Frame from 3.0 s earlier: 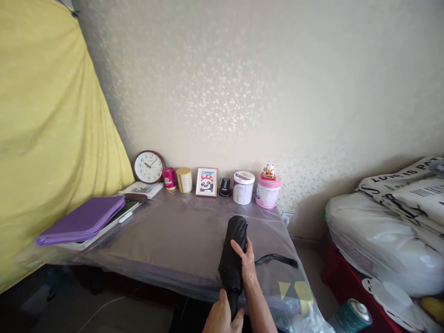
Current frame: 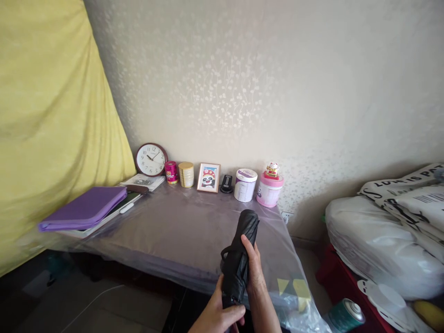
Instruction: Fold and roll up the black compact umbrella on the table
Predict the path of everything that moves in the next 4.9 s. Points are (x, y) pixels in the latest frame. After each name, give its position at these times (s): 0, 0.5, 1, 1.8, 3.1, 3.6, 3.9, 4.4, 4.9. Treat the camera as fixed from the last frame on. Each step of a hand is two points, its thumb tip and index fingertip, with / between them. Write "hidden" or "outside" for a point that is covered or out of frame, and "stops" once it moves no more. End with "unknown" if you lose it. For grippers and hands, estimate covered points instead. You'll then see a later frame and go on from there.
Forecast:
black compact umbrella: (239, 256) (238, 256) (239, 255) (240, 251) (240, 245) (239, 249) stops
left hand: (246, 308)/(237, 277) (238, 309)/(221, 268) (238, 307)/(227, 268) (229, 299)/(222, 253) (228, 277)/(235, 250) (228, 278)/(230, 251) (226, 281)/(225, 251) (216, 291)/(224, 254) (214, 287)/(223, 254)
right hand: (244, 238)/(241, 236) (239, 238)/(243, 236) (240, 239)/(241, 235) (241, 235)/(241, 234) (244, 251)/(244, 254) (235, 243)/(233, 243) (241, 233)/(239, 237) (235, 244)/(226, 242) (259, 256)/(256, 256)

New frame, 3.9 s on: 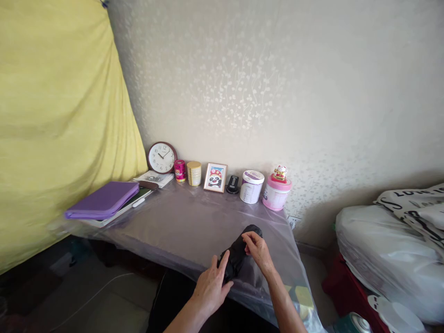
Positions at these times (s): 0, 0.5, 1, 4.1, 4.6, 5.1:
black compact umbrella: (239, 252) (237, 253) (240, 253) (138, 199) (168, 208) (172, 219)
left hand: (227, 281)/(227, 252) (217, 289)/(226, 255) (215, 285)/(225, 254) (105, 221)/(95, 234) (149, 227)/(149, 229) (148, 240)/(154, 226)
right hand: (243, 235)/(241, 239) (238, 245)/(229, 243) (261, 260)/(258, 259) unknown

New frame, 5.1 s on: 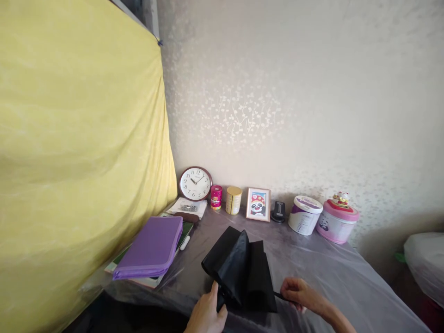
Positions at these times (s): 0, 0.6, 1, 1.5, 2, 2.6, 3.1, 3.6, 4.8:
black compact umbrella: (239, 269) (242, 276) (247, 279) (249, 282) (243, 278) (246, 279) (245, 280) (245, 278) (245, 275)
left hand: (221, 306)/(217, 281) (223, 313)/(222, 281) (222, 314)/(218, 282) (223, 319)/(221, 281) (220, 321)/(222, 284) (237, 315)/(238, 278) (230, 313)/(237, 278) outside/(235, 277) (226, 326)/(230, 277)
right hand: (285, 296)/(285, 299) (255, 258)/(239, 250) (286, 273)/(273, 273) (247, 253)/(236, 247) (229, 243)/(226, 245) (227, 247)/(225, 250) (229, 255)/(228, 261) (241, 235)/(241, 241) (244, 250)/(242, 249)

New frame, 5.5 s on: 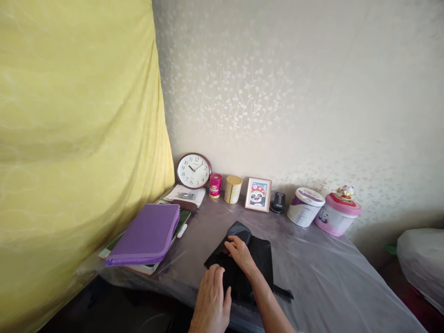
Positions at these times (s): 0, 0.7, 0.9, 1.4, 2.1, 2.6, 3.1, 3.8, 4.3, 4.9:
left hand: (225, 288)/(225, 269) (229, 299)/(231, 264) (228, 294)/(232, 264) (222, 286)/(228, 264) (219, 304)/(227, 262) (218, 307)/(225, 262) (221, 305)/(221, 267) (228, 294)/(234, 261) (218, 291)/(228, 262) (220, 297)/(225, 261)
right hand: (226, 242)/(224, 240) (226, 246)/(221, 245) (228, 235)/(225, 237) (245, 221)/(243, 222) (264, 267)/(265, 263) (250, 241)/(248, 236) (224, 236)/(225, 232) (223, 244)/(219, 241) (227, 248)/(221, 248) (236, 225)/(232, 227)

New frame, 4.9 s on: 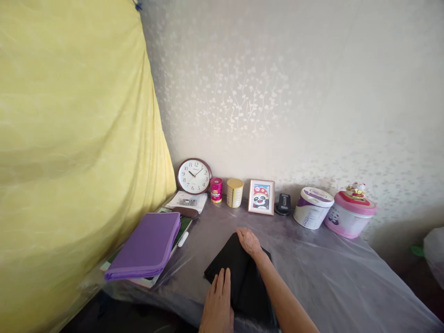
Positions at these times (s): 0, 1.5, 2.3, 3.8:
right hand: (238, 231)/(234, 233) (263, 256)/(261, 264) (229, 242)/(231, 238) (242, 234)/(238, 230)

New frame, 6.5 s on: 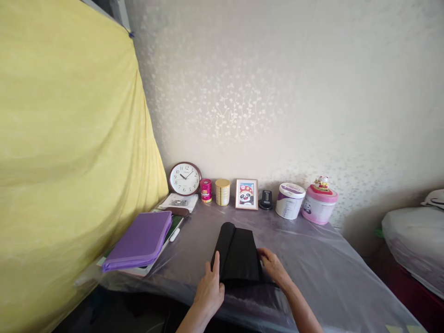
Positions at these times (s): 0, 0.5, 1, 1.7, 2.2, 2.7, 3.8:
left hand: (216, 285)/(217, 252) (216, 286)/(218, 253) (218, 290)/(216, 259) (217, 283)/(218, 266) (220, 293)/(224, 262) (215, 298)/(224, 260) (215, 292)/(221, 257)

